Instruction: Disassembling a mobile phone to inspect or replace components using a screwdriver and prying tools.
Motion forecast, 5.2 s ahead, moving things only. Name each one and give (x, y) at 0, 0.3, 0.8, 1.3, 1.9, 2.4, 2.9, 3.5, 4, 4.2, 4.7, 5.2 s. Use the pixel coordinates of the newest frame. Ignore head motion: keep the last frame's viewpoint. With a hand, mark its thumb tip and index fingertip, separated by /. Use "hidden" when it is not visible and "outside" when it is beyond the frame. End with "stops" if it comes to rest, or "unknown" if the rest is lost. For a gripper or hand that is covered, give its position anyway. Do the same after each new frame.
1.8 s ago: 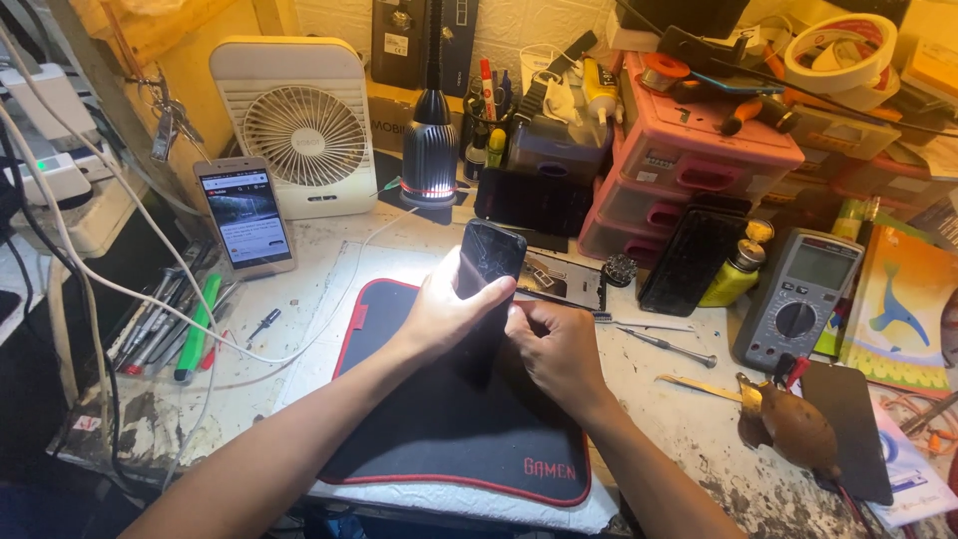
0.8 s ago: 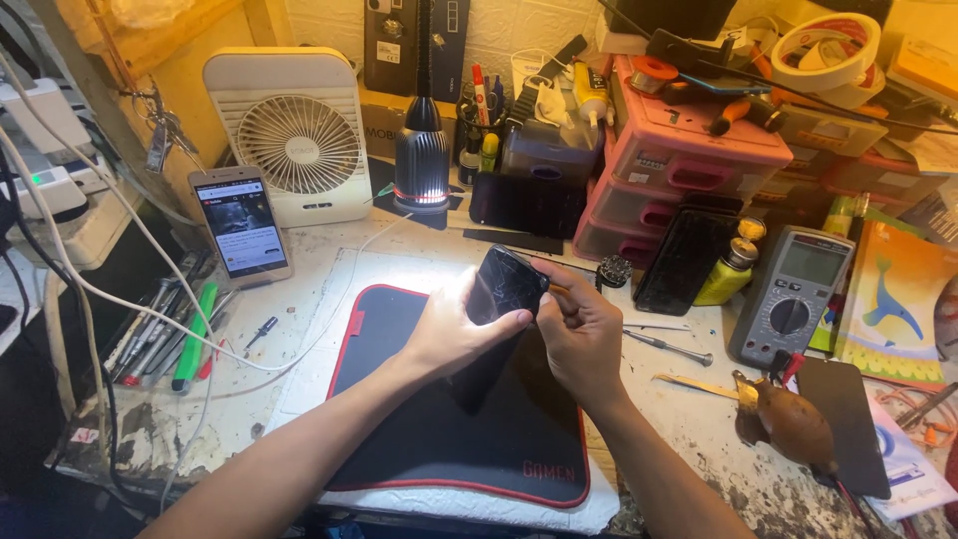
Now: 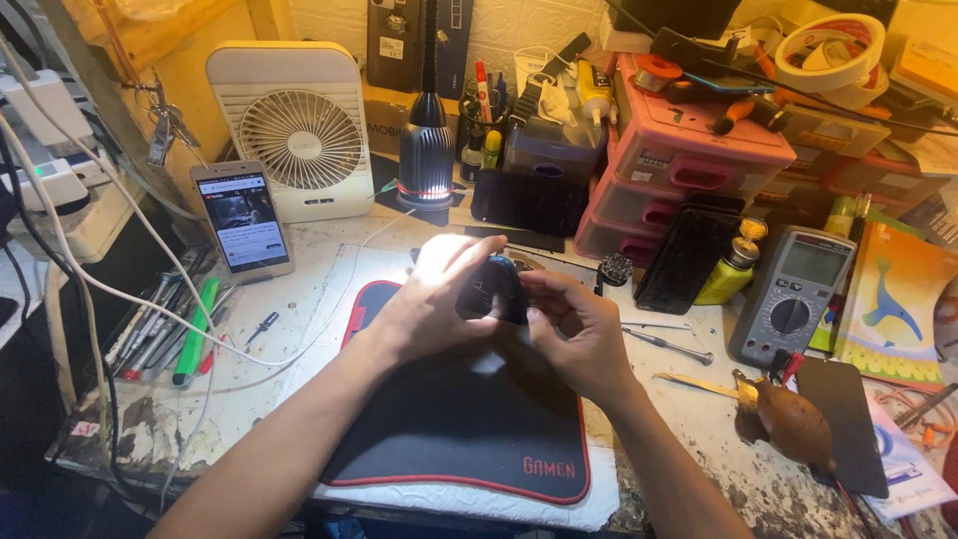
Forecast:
black smartphone with cracked screen: (491, 292) (493, 297) (497, 301) (500, 302) (503, 315) (504, 324) (506, 326) (499, 289) (471, 270) (467, 274) (469, 272) (487, 272)
left hand: (495, 325)/(500, 236) (489, 325)/(509, 249) (489, 331)/(512, 260) (488, 329)/(513, 260) (490, 335)/(522, 278) (487, 344)/(521, 291) (485, 349)/(524, 293) (465, 251)/(456, 229) (488, 261)/(466, 240) (486, 269)/(458, 222) (496, 303)/(455, 210) (503, 330)/(480, 224)
right hand: (529, 313)/(526, 274) (514, 321)/(512, 260) (521, 316)/(514, 267) (524, 309)/(515, 273) (533, 306)/(525, 288) (544, 320)/(525, 303) (545, 322)/(526, 302) (563, 292)/(544, 274) (521, 323)/(501, 311) (511, 321)/(497, 300) (499, 346)/(490, 295) (509, 328)/(505, 306)

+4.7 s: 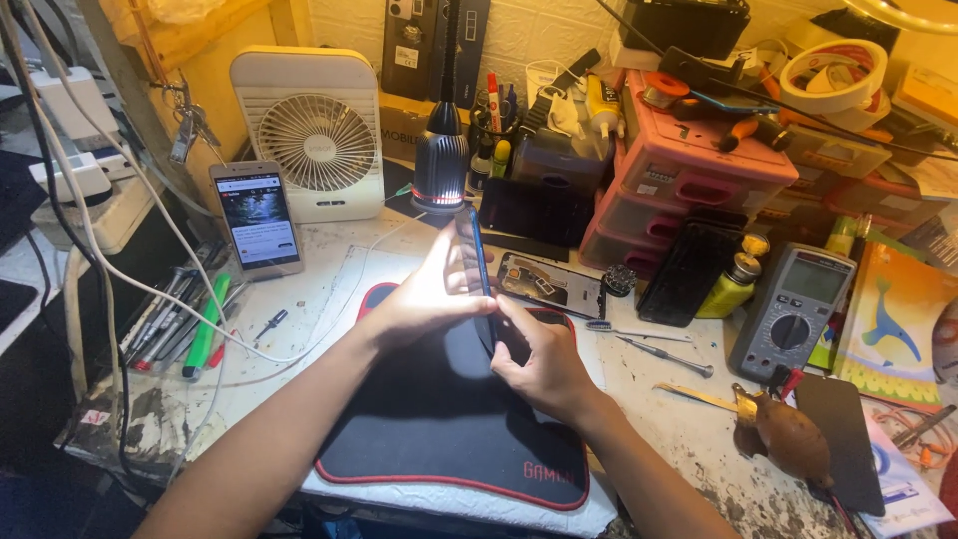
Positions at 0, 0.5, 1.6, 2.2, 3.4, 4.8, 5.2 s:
black smartphone with cracked screen: (476, 277) (493, 278) (505, 280) (521, 291) (523, 286) (509, 307) (512, 308)
left hand: (502, 309)/(465, 216) (507, 336)/(488, 231) (523, 346)/(499, 231) (524, 364)/(517, 241) (502, 337)/(515, 236) (469, 319)/(515, 263) (469, 320)/(516, 264)
right hand: (503, 351)/(496, 301) (513, 334)/(510, 312) (517, 320)/(523, 283) (545, 308)/(561, 264) (569, 304)/(566, 277) (549, 314)/(536, 279) (556, 311)/(539, 286)

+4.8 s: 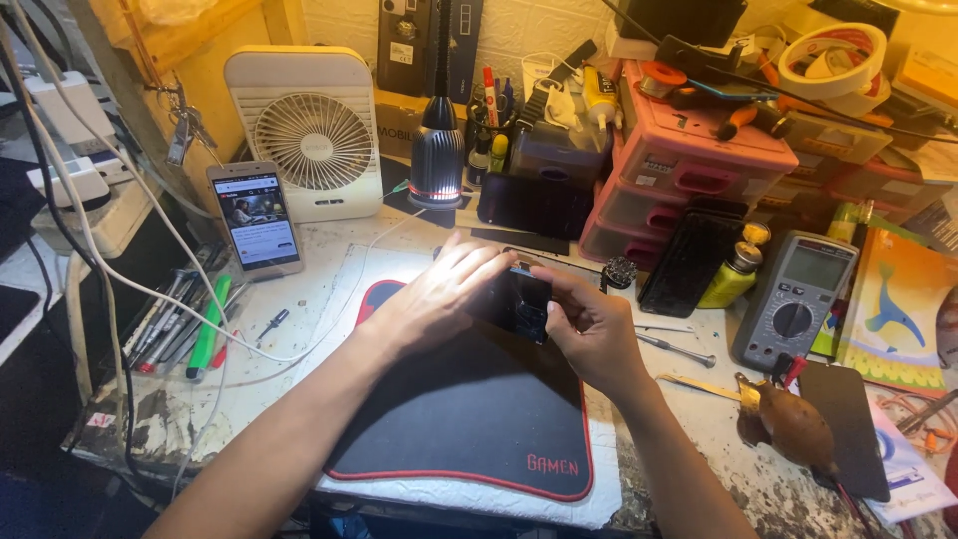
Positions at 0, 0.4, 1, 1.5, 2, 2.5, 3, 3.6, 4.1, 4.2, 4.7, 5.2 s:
black smartphone with cracked screen: (507, 301) (510, 302) (508, 304) (505, 305) (515, 281) (497, 276) (489, 277) (482, 277) (485, 277) (485, 276) (481, 272) (463, 276)
left hand: (469, 314)/(512, 257) (469, 315)/(514, 257) (463, 316)/(511, 260) (462, 312)/(510, 264) (507, 341)/(507, 251) (518, 304)/(499, 269) (522, 292)/(498, 264) (524, 293)/(495, 262) (519, 310)/(489, 260) (522, 307)/(490, 257) (517, 300)/(482, 250) (489, 295)/(487, 263)
right hand: (548, 306)/(534, 272) (554, 303)/(537, 279) (553, 304)/(539, 282) (552, 297)/(534, 283) (557, 291)/(554, 238) (482, 343)/(503, 275) (498, 350)/(490, 314) (509, 350)/(505, 342) (513, 348)/(501, 297) (511, 346)/(499, 295) (517, 333)/(502, 284) (513, 327)/(498, 283)

